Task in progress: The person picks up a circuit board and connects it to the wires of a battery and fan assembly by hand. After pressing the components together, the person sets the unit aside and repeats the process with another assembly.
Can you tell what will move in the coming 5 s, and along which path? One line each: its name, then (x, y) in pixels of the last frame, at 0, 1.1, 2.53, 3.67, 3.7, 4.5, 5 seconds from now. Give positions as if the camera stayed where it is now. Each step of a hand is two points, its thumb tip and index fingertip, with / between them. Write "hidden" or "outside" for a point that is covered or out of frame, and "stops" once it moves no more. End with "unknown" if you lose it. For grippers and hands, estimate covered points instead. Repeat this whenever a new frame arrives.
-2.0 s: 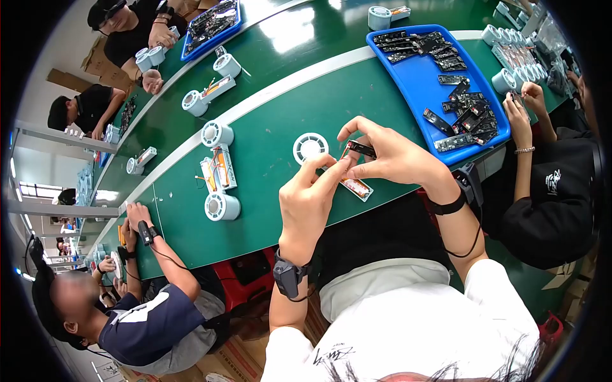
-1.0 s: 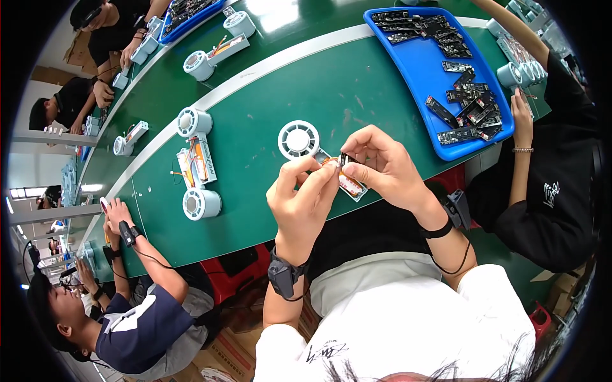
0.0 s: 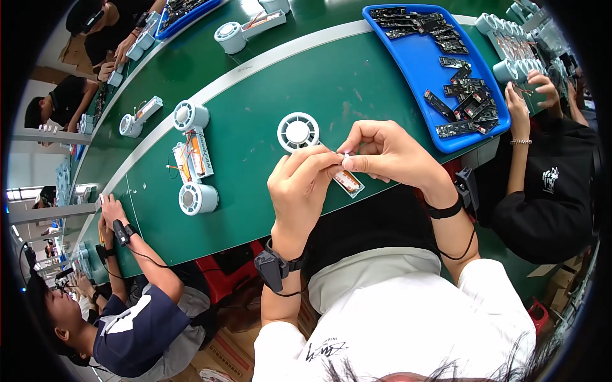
light blue handheld fan assembly: (316, 149) (326, 161) (318, 173) (304, 162) (307, 157) outside outside
black circuit board: (345, 157) (349, 145) (352, 187) (318, 179) (320, 171) (405, 27) outside
left hand: (337, 164)/(335, 157) (316, 157)/(312, 154) (320, 163)/(318, 153) (307, 176)/(312, 155) (307, 176)/(312, 155) (228, 155)/(216, 146) (213, 142)/(210, 138)
right hand: (342, 161)/(348, 156) (330, 146)/(337, 136) (334, 167)/(342, 148) (325, 175)/(335, 149) (326, 176)/(336, 149) (328, 5)/outside (415, 65)/(423, 51)

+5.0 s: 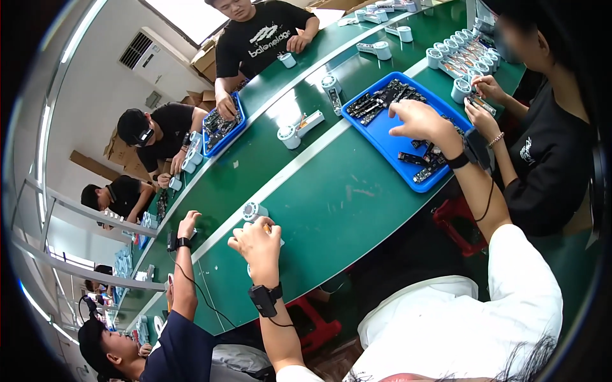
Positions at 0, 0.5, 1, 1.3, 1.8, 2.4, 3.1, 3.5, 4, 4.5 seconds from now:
light blue handheld fan assembly: (256, 222) (329, 224) (337, 220) (333, 227) (336, 224) (339, 219) stops
black circuit board: hidden hidden (373, 194) (344, 222) (365, 224) (367, 206) (372, 209) (374, 221) (374, 220) (365, 219)
left hand: (272, 228)/(269, 227) (350, 237)/(345, 231) (340, 239)/(330, 229) (337, 245)/(334, 241) (349, 243)/(348, 236) (349, 239)/(350, 231) (354, 225)/(350, 219) (356, 225)/(352, 220) stops
right hand: (391, 133)/(394, 119) (400, 155)/(398, 146) (362, 199)/(355, 193) (340, 235)/(334, 218) (356, 240)/(350, 228) (354, 222)/(352, 215) (363, 219)/(354, 206) (366, 238)/(364, 217) (364, 236)/(366, 217) (364, 228)/(366, 219)

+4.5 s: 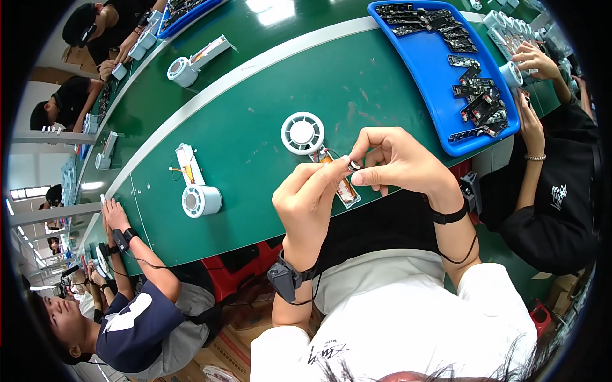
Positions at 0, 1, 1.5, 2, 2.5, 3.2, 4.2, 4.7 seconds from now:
light blue handheld fan assembly: (318, 155) (319, 154) (318, 154) (319, 155) (319, 155) (322, 179) (324, 156) (325, 154)
black circuit board: (355, 165) (359, 150) (365, 160) (367, 161) (363, 170) (326, 171) (352, 145) (354, 142)
left hand: (341, 171)/(341, 162) (334, 168)/(328, 163) (344, 168)/(339, 165) (346, 169)/(339, 166) (345, 173)/(338, 166) (309, 183)/(299, 183) (340, 165)/(326, 161) (341, 164)/(331, 158)
right hand: (350, 180)/(356, 165) (354, 162)/(364, 149) (351, 182)/(355, 153) (352, 183)/(354, 156) (350, 192)/(350, 166) (321, 196)/(312, 168) (337, 164)/(324, 137) (338, 160)/(328, 134)

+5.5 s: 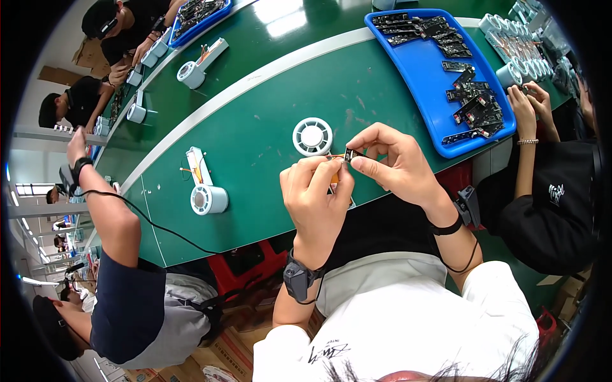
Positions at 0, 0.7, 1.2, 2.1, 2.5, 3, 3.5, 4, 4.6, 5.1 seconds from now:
light blue handheld fan assembly: (324, 159) (320, 164) (315, 158) (309, 159) (320, 165) (328, 169) (338, 153) (331, 166) (334, 160) (338, 166)
black circuit board: (349, 156) (341, 157) hidden hidden hidden (343, 153) (365, 143) (354, 174) (346, 167) (347, 174)
left hand: (342, 169)/(338, 165) (335, 166)/(331, 163) (335, 160)/(330, 155) (319, 157)/(306, 154) (320, 165)/(314, 160) (327, 171)/(329, 166) (342, 169)/(342, 158) (332, 186)/(331, 169) stops
right hand: (352, 160)/(352, 145) (345, 160)/(346, 158) (335, 154)/(340, 154) (318, 160)/(322, 145) (329, 165)/(332, 153) (344, 159)/(347, 149) (360, 154)/(365, 141) (347, 183)/(355, 165) (334, 174)/(351, 163) (334, 176)/(353, 166)

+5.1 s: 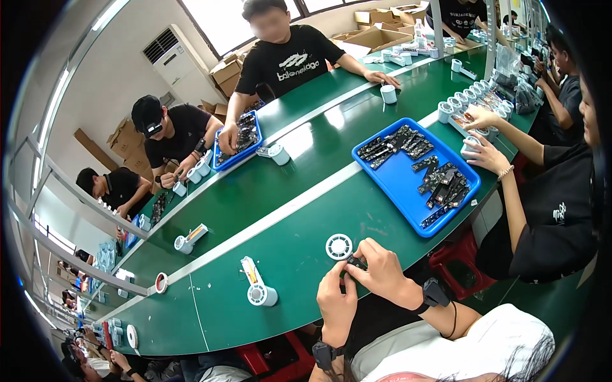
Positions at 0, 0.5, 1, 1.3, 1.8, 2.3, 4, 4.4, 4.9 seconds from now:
light blue handheld fan assembly: (350, 259) (335, 240) (334, 254) (304, 192) (256, 195) (284, 165) (330, 142) stops
black circuit board: (357, 263) (338, 242) (336, 258) hidden hidden hidden (335, 147) stops
light blue handheld fan assembly: (256, 284) (256, 284) (256, 284) (257, 283) (295, 291) (309, 286) (302, 245) (310, 240) (295, 252)
bunch of light blue fan assemblies: hidden hidden hidden (353, 185) (353, 185) (353, 185) (345, 188) (343, 189) (307, 224)
left hand: (346, 275)/(343, 261) (347, 275)/(340, 262) (279, 286)/(251, 281) (274, 295)/(250, 289) (288, 306)/(276, 285) (305, 296)/(287, 276) (315, 254)/(289, 252) (330, 247)/(301, 237) (319, 255)/(286, 248)
right hand: (348, 266)/(360, 256) (346, 263)/(361, 255) (349, 264)/(365, 254) (297, 203)/(311, 201) (253, 208)/(262, 206) (266, 177)/(277, 170) (334, 198)/(329, 171) (347, 202)/(337, 160) (295, 233)/(295, 193)

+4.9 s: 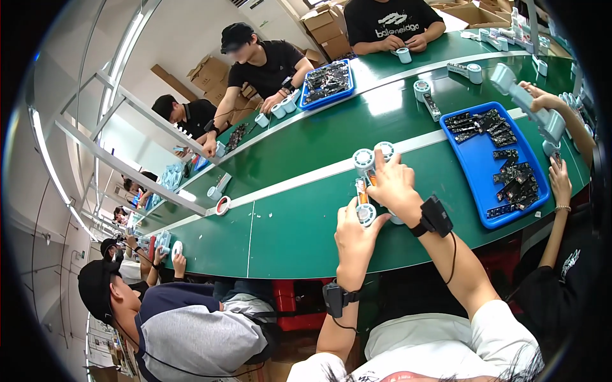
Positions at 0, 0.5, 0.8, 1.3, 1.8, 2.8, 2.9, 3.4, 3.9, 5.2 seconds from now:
light blue handheld fan assembly: (364, 204) (325, 219) stops
bunch of light blue fan assemblies: (382, 181) (340, 196) stops
bunch of light blue fan assemblies: (528, 100) (528, 100) (528, 100) (408, 177) (373, 185) (368, 184) stops
light blue handheld fan assembly: hidden (439, 176) (439, 176) (423, 189) (392, 200) (430, 231) (423, 226) (406, 231) (408, 237) (431, 206)
bunch of light blue fan assemblies: hidden hidden hidden hidden hidden (442, 151) (442, 151) (442, 151) (410, 171) (393, 165)
left hand: (386, 214)/(356, 199) (360, 236)/(330, 213) (361, 233)/(335, 210) (369, 234)/(353, 212) (381, 234)/(378, 206) (422, 242)/(419, 226) (418, 238)/(413, 226) (408, 239)/(397, 231) (411, 246)/(399, 238) (437, 223)/(432, 204)
right hand: (368, 187)/(378, 148) (330, 194)/(342, 163) (385, 190)/(393, 163) (406, 186)/(422, 163) (379, 194)/(388, 174) (448, 246)/(437, 220) (446, 235)/(438, 210) (442, 201)/(444, 176) (402, 181)/(405, 136) (492, 172)/(493, 153)

